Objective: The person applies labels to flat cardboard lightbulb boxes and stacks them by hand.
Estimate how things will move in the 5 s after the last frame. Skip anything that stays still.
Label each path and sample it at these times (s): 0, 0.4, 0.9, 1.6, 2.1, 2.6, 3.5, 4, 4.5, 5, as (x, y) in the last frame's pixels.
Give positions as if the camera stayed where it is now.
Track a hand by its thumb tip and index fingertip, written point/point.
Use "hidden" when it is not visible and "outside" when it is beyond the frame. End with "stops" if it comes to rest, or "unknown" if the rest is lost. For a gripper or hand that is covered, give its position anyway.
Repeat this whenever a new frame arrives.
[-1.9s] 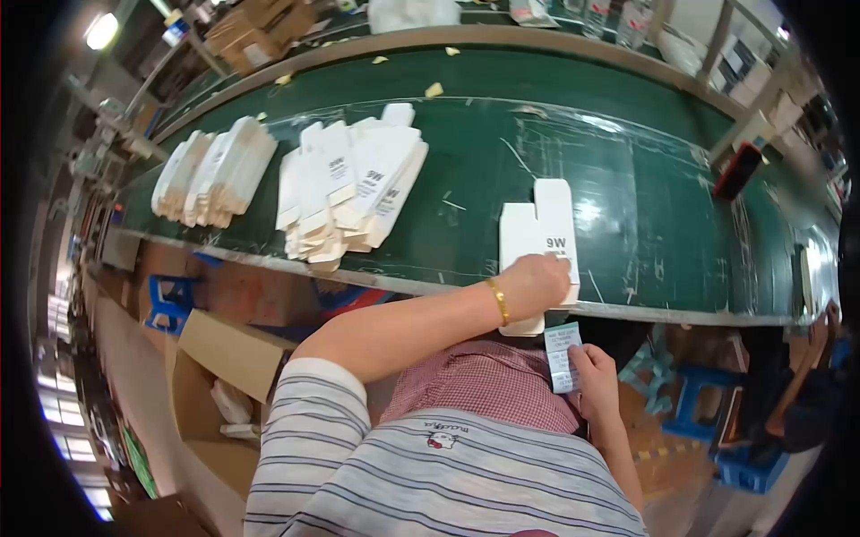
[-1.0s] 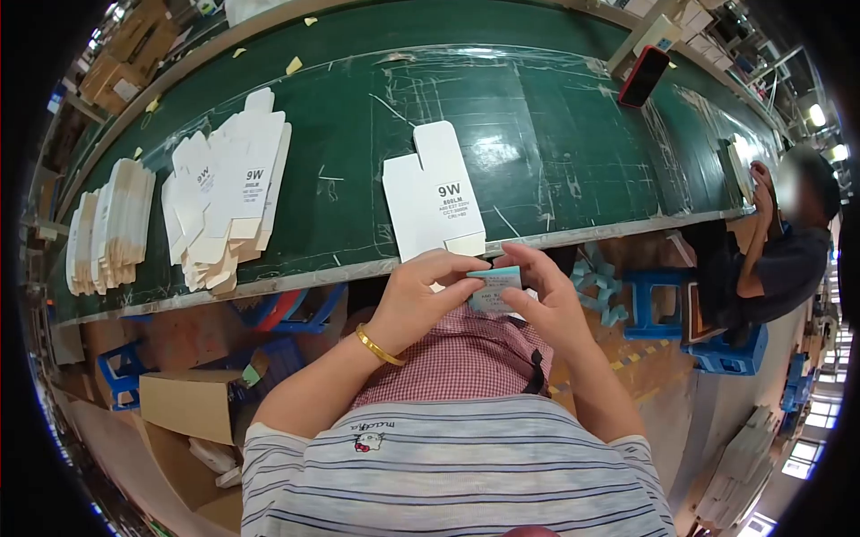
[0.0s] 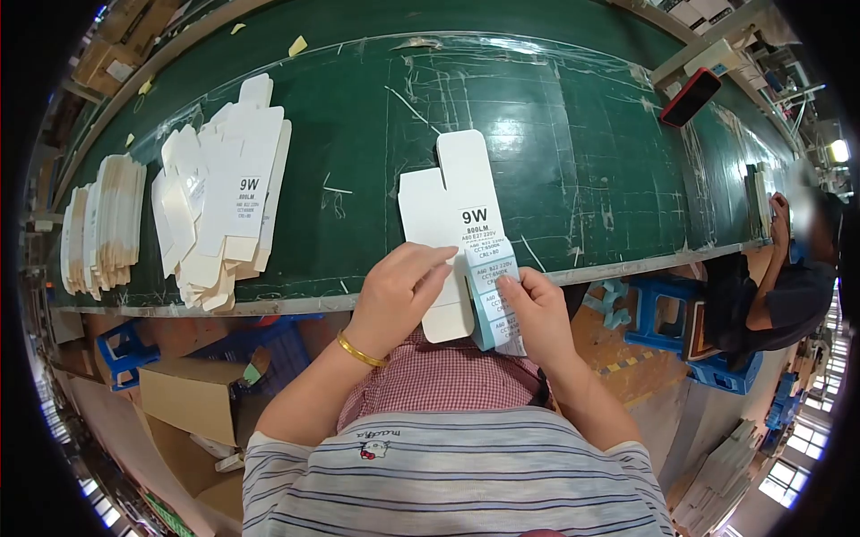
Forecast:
blue-backed label strip: (496, 298) (489, 289) (490, 291) (490, 290) (491, 290) (490, 291) (528, 336) (528, 355) (522, 344) (535, 371)
flat white 9W bulb box: (451, 234) (451, 234) (451, 234) (451, 234) (451, 234) (451, 234) (451, 234) (453, 230) (235, 178) (235, 178)
left hand: (444, 273)/(452, 251) (449, 278)/(468, 251) (453, 277)/(472, 243) (454, 275)/(471, 241) (455, 274)/(472, 241) (456, 272)/(472, 242) (481, 280)/(487, 243) (457, 279)/(460, 273) (470, 366)/(476, 311) (534, 371)/(537, 350)
right hand: (503, 283)/(493, 289) (499, 273)/(489, 282) (499, 272)/(489, 279) (498, 272)/(489, 280) (498, 273)/(489, 281) (497, 275)/(488, 283) (533, 349)/(525, 341) (528, 357)/(519, 350) (525, 355)/(521, 341) (552, 357)/(552, 348)

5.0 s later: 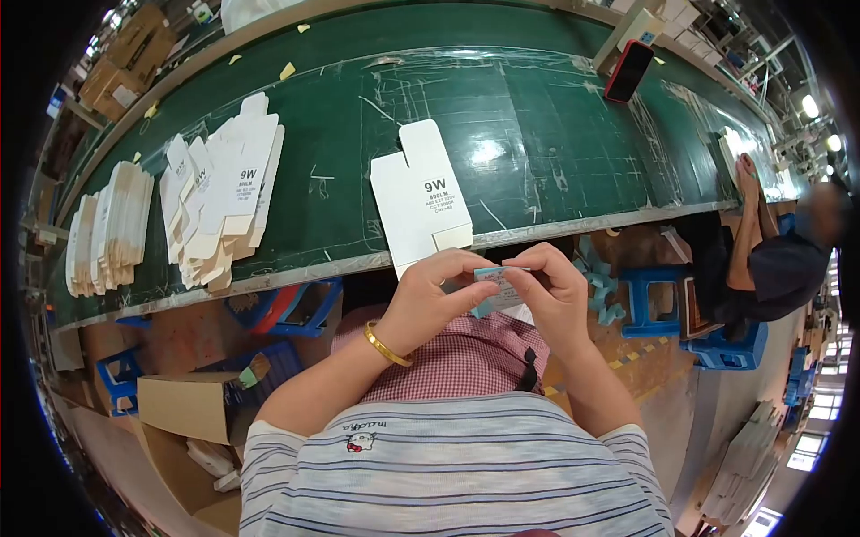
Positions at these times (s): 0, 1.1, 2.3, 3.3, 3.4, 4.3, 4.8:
blue-backed label strip: (494, 290) (472, 265) (479, 278) (455, 246) stops
left hand: (493, 289)/(493, 270) (458, 262)/(462, 249) (468, 280)/(465, 280) (400, 233)/(404, 219) (402, 234)/(409, 217) (407, 226)/(423, 201) (408, 227)/(426, 198)
right hand: (508, 274)/(507, 266) (476, 260)/(478, 255) (492, 260)/(491, 249) (466, 229)/(461, 236) stops

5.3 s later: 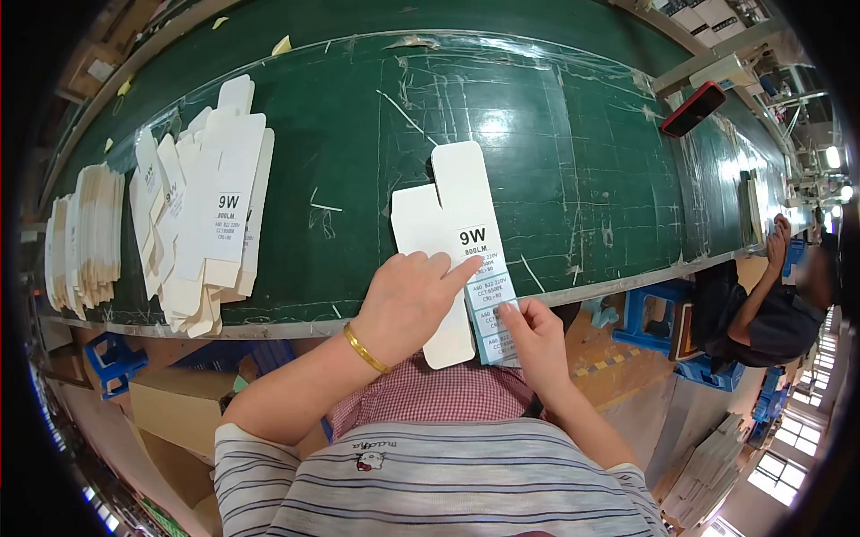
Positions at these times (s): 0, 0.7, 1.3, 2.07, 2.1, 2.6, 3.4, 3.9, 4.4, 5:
blue-backed label strip: (493, 315) (516, 366) (516, 366) (543, 394) (542, 395) (543, 383) (534, 389) (529, 385) stops
flat white 9W bulb box: (447, 252) (446, 247) (214, 199) (215, 187) stops
left hand: (448, 286)/(476, 261) (467, 304)/(471, 289) (214, 273)/(215, 258) (519, 393)/(530, 372) (520, 394)/(530, 373) (513, 388)/(516, 366) (517, 391)/(523, 379) (516, 392)/(517, 376) (514, 393)/(512, 373) (513, 379)/(516, 364)
right hand: (505, 309)/(502, 319) (530, 363)/(526, 368) (530, 365)/(526, 366) (544, 396)/(551, 373) (542, 398)/(551, 373) (551, 389)/(562, 372) (541, 394)/(546, 381) (543, 381)/(540, 375) (539, 382)/(539, 358) (542, 381)/(539, 366)

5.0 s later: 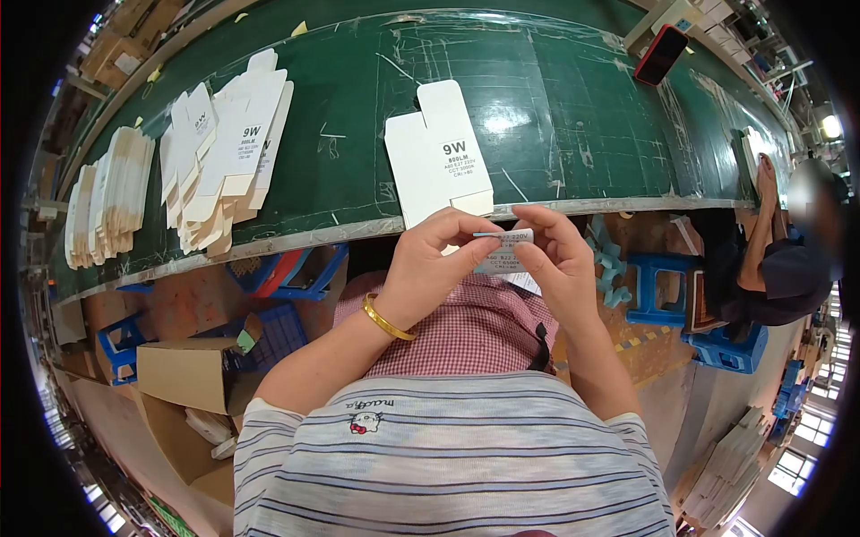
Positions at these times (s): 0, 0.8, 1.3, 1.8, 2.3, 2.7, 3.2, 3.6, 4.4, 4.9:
blue-backed label strip: (504, 255) (505, 246) (496, 239) (478, 216) (472, 200) (470, 196) (484, 203) (477, 209) (472, 198) (472, 199)
left hand: (489, 244)/(492, 232) (492, 254)/(490, 248) (477, 239)/(481, 214) (418, 199)/(430, 183) (420, 196)/(437, 169) (419, 192)/(437, 164) (475, 238)/(461, 238) (458, 196)/(456, 192) (430, 191)/(444, 163) (429, 194)/(446, 161)
right hand: (517, 241)/(512, 226) (515, 233)/(518, 214) (508, 235)/(499, 230) (487, 190)/(475, 200) (483, 181)/(473, 193) (482, 178)/(473, 194) (494, 184)/(487, 188) (485, 195)/(480, 201) (482, 183)/(472, 195) (481, 182)/(471, 194)

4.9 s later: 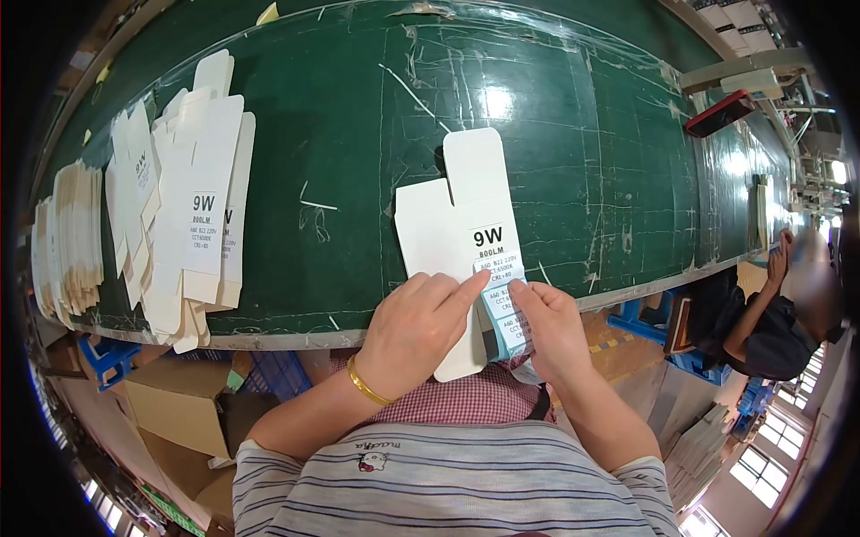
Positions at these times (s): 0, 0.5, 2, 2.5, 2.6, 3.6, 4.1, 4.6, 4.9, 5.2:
blue-backed label strip: (507, 318) (507, 317) (507, 318) (533, 358) (531, 364) (537, 391) (554, 408) (532, 373) (517, 343) (511, 326)
left hand: (455, 310)/(483, 276) (455, 308)/(483, 274) (459, 305)/(493, 270) (476, 317)/(503, 289) (487, 333)/(503, 306) (438, 407)/(443, 378) (538, 405)/(540, 385) (512, 371)/(510, 360) (455, 327)/(462, 306) (449, 317)/(469, 293)
right hand: (515, 285)/(501, 295) (515, 282)/(500, 296) (514, 287)/(501, 298) (542, 351)/(530, 360) (541, 355)/(529, 361) (543, 389)/(537, 383) (566, 394)/(566, 388) (543, 363)/(538, 359) (523, 324)/(517, 328) (516, 292)/(509, 307)

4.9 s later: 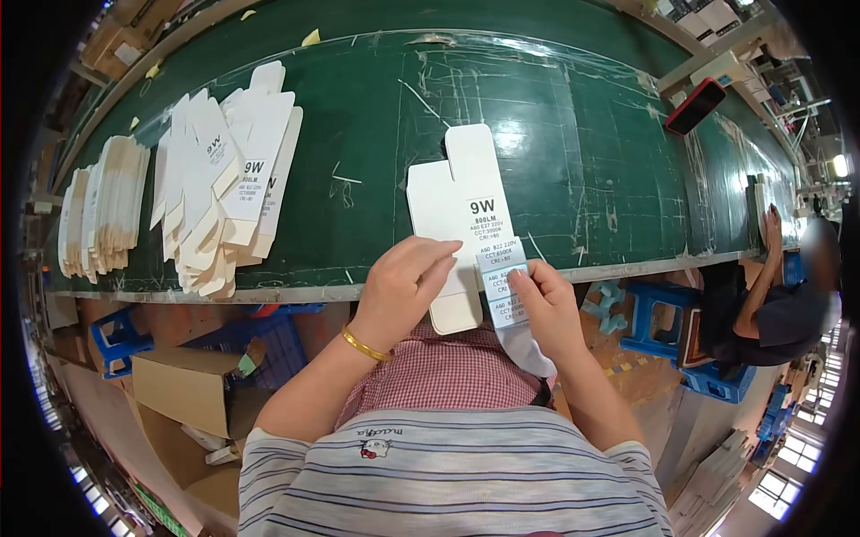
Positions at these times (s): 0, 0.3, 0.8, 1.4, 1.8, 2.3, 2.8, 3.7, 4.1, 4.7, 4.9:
blue-backed label strip: (508, 295) (501, 278) (500, 275) (501, 274) (506, 285) (521, 317) (521, 344) (541, 335) (557, 354) (555, 365) (553, 357)
flat white 9W bulb box: (460, 227) (460, 227) (460, 227) (460, 227) (460, 227) (460, 227) (464, 235) (190, 196) stops
left hand: (450, 266)/(456, 249) (447, 266)/(462, 243) (449, 261)/(470, 231) (457, 253)/(474, 226) (457, 250)/(480, 225) (460, 271)/(484, 250) (491, 277)/(491, 265) (527, 382)/(528, 359) (533, 371)/(537, 351) (531, 355)/(535, 340) (535, 349)/(536, 335)
right hand: (512, 274)/(508, 283) (506, 252)/(502, 269) (504, 247)/(501, 267) (504, 253)/(500, 265) (507, 263)/(507, 278) (545, 325)/(542, 333) (544, 342)/(545, 333) (566, 322)/(561, 303) (568, 367)/(572, 330) (562, 354)/(570, 329) (552, 349)/(556, 336)

